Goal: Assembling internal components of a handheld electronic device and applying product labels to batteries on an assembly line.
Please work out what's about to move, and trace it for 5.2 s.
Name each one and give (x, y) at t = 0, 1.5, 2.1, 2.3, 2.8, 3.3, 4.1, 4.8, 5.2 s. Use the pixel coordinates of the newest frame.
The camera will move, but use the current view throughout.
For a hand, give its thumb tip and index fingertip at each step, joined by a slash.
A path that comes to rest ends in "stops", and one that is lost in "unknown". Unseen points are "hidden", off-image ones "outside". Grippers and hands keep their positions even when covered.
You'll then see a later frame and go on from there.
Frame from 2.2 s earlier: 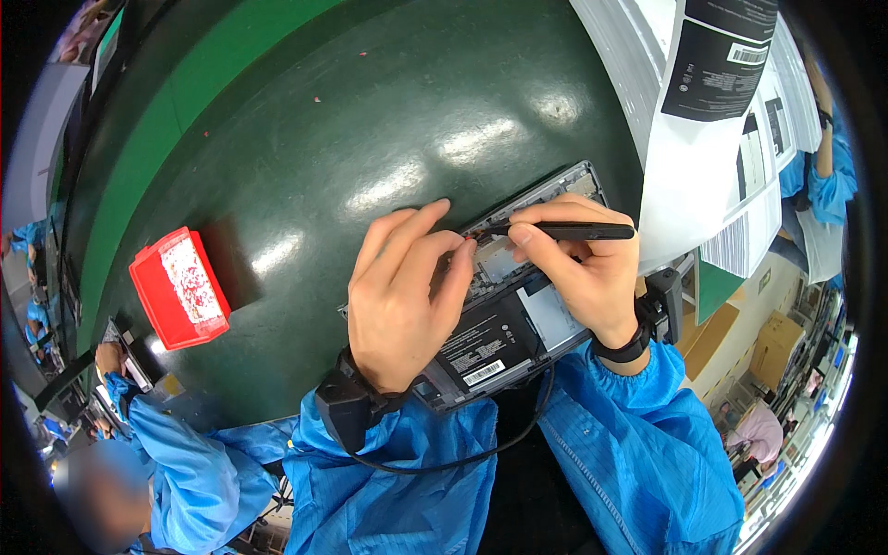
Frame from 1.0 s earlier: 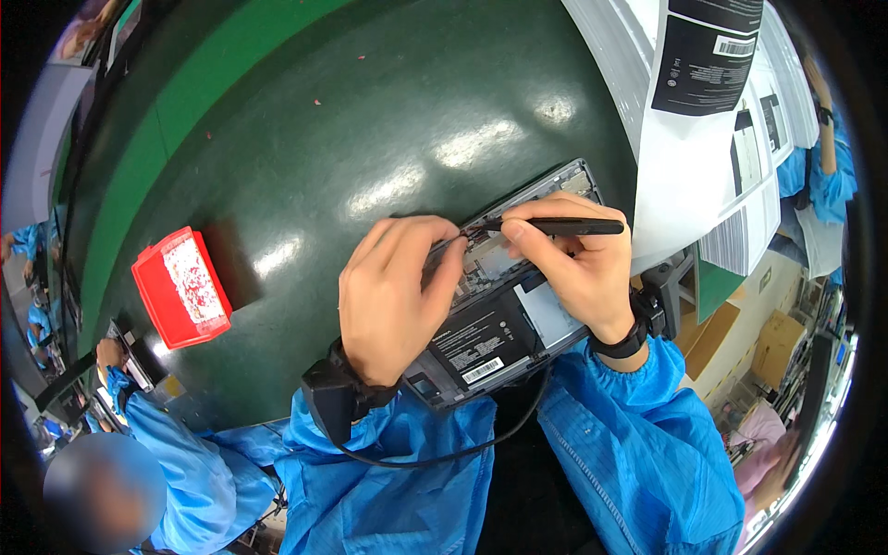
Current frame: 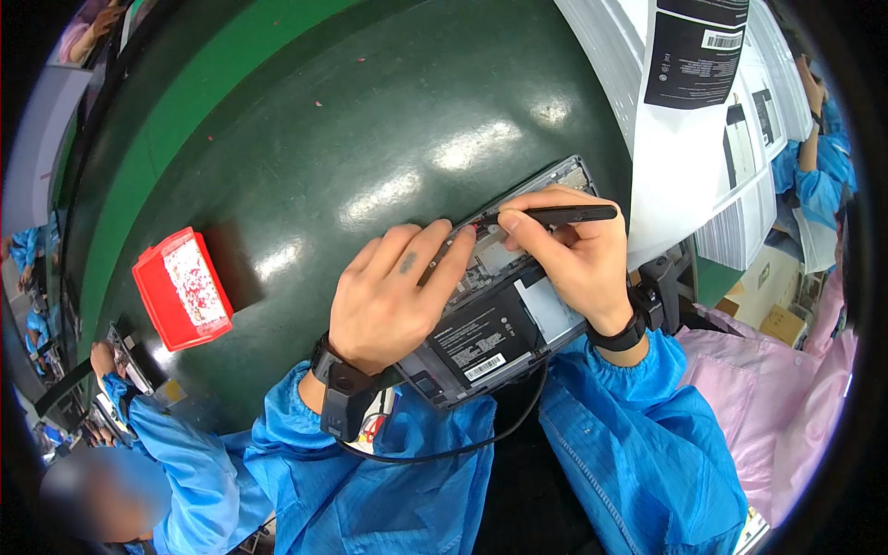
black tweezers: (548, 216) (547, 225) (546, 233) (560, 227) (616, 271) (641, 242) (604, 232) stops
open tablet with battery: (484, 289) (484, 289) (484, 289) (484, 289) (494, 288) (467, 245) (209, 44) stops
left hand: (439, 266)/(464, 233) (315, 265)/(303, 278) (163, 312)/(164, 308) (169, 320)/(166, 317) (380, 337)/(372, 322) (351, 301)/(325, 241) (379, 55)/(345, 18) outside outside
right hand: (506, 222)/(503, 209) (511, 229)/(507, 213) (515, 242)/(510, 222) (521, 236)/(518, 216) (579, 282)/(584, 259) (611, 251)/(615, 229) (563, 234)/(568, 215) stops

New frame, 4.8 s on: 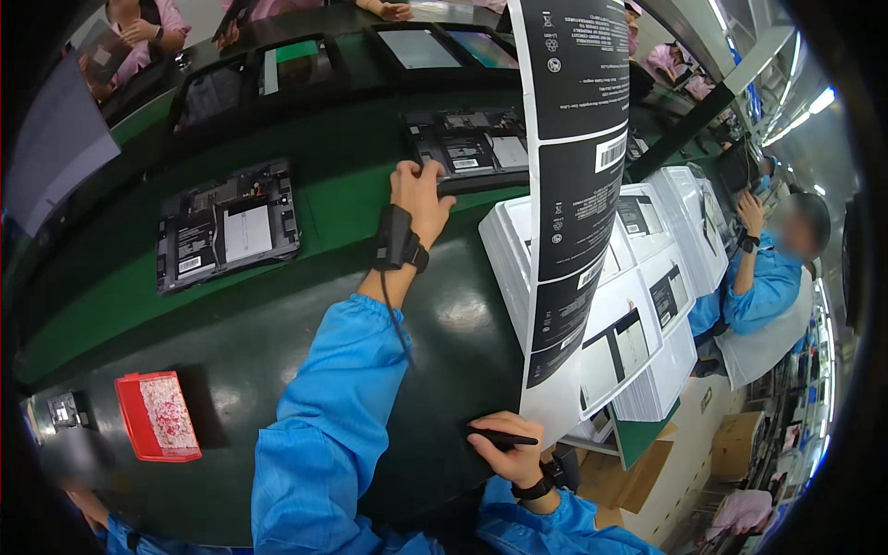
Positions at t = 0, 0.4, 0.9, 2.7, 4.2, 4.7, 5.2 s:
black tweezers: (502, 437) (503, 435) (505, 430) (492, 434) (512, 428) (515, 420) (523, 413)
open tablet with battery: (469, 146) (461, 144) (423, 156) (451, 459) stops
left hand: (447, 193)/(439, 171) (444, 188)/(433, 173) (378, 173)/(370, 155) (433, 438)/(437, 426) (458, 427)/(461, 416) (358, 430)/(366, 421) (306, 428)/(302, 415)
right hand: (469, 438)/(475, 424) (469, 437)/(475, 423) (471, 431)/(477, 418) (465, 437)/(467, 422) (488, 428)/(489, 415) (486, 423)/(489, 411) (496, 414)/(498, 405)

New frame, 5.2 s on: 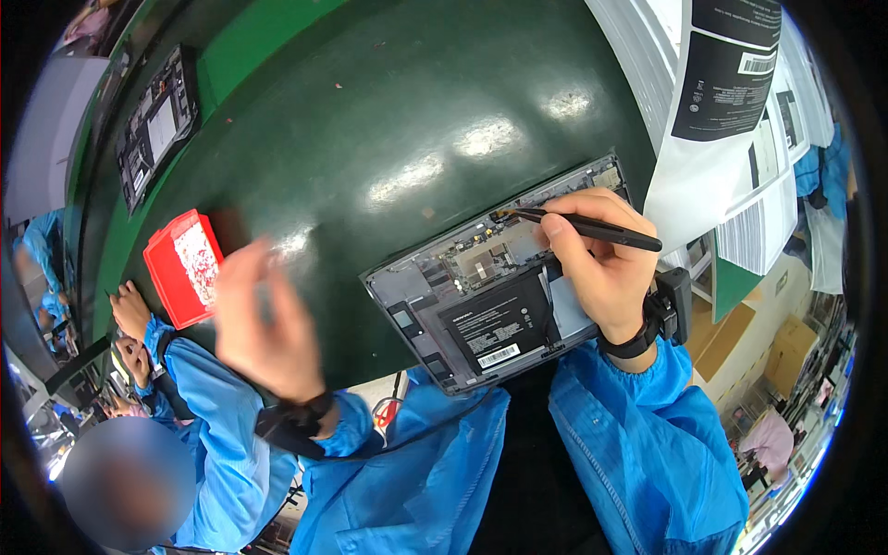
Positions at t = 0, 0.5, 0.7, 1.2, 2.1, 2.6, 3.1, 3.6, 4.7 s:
black tweezers: (586, 228) (566, 229) (561, 229) (559, 231) (549, 236) (544, 253) (553, 238) (634, 255) (573, 256)
open tablet with battery: (499, 277) (499, 277) (499, 277) (499, 277) (499, 277) (499, 277) (499, 277) (495, 271) outside
left hand: (281, 261)/(268, 247) (461, 241)/(459, 223) (457, 241)/(457, 227) (450, 234)/(443, 222) (457, 251)/(469, 228) (461, 255)/(465, 236) (461, 256)/(461, 236) (386, 319)/(375, 307) (276, 15)/(261, 1)
right hand: (544, 223)/(548, 209) (526, 226)/(523, 214) (517, 225)/(517, 212) (512, 227)/(512, 212) (510, 228)/(511, 211) (497, 245)/(499, 227) (517, 231)/(516, 212) (588, 252)/(595, 230) (538, 247)/(549, 232)

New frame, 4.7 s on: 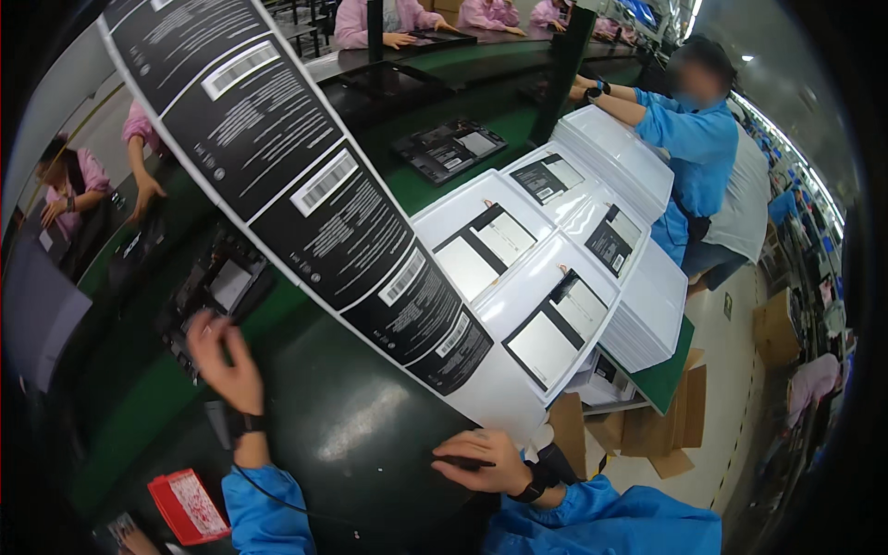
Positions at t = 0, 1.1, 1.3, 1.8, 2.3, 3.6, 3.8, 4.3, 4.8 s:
black tweezers: (465, 461) hidden hidden hidden hidden (493, 425) (471, 419) (517, 401) (514, 422)
open tablet with battery: (448, 148) (448, 148) (448, 148) (448, 148) (439, 144) (330, 387) (370, 441) (420, 461) (446, 481)
left hand: (232, 333)/(221, 321) (428, 190)/(424, 179) (420, 184)/(417, 170) (403, 143)/(394, 144) (396, 167)/(390, 165) (267, 448)/(266, 419) (260, 483)/(285, 482) (327, 444)/(328, 439) (424, 447)/(421, 439)
right hand: (439, 465)/(440, 454) (446, 459)/(450, 447) (448, 464)/(449, 449) (443, 457)/(445, 444) (442, 453)/(446, 442) (467, 433)/(455, 421) (456, 424)/(442, 413) (495, 395)/(486, 387) (494, 431)/(488, 411)

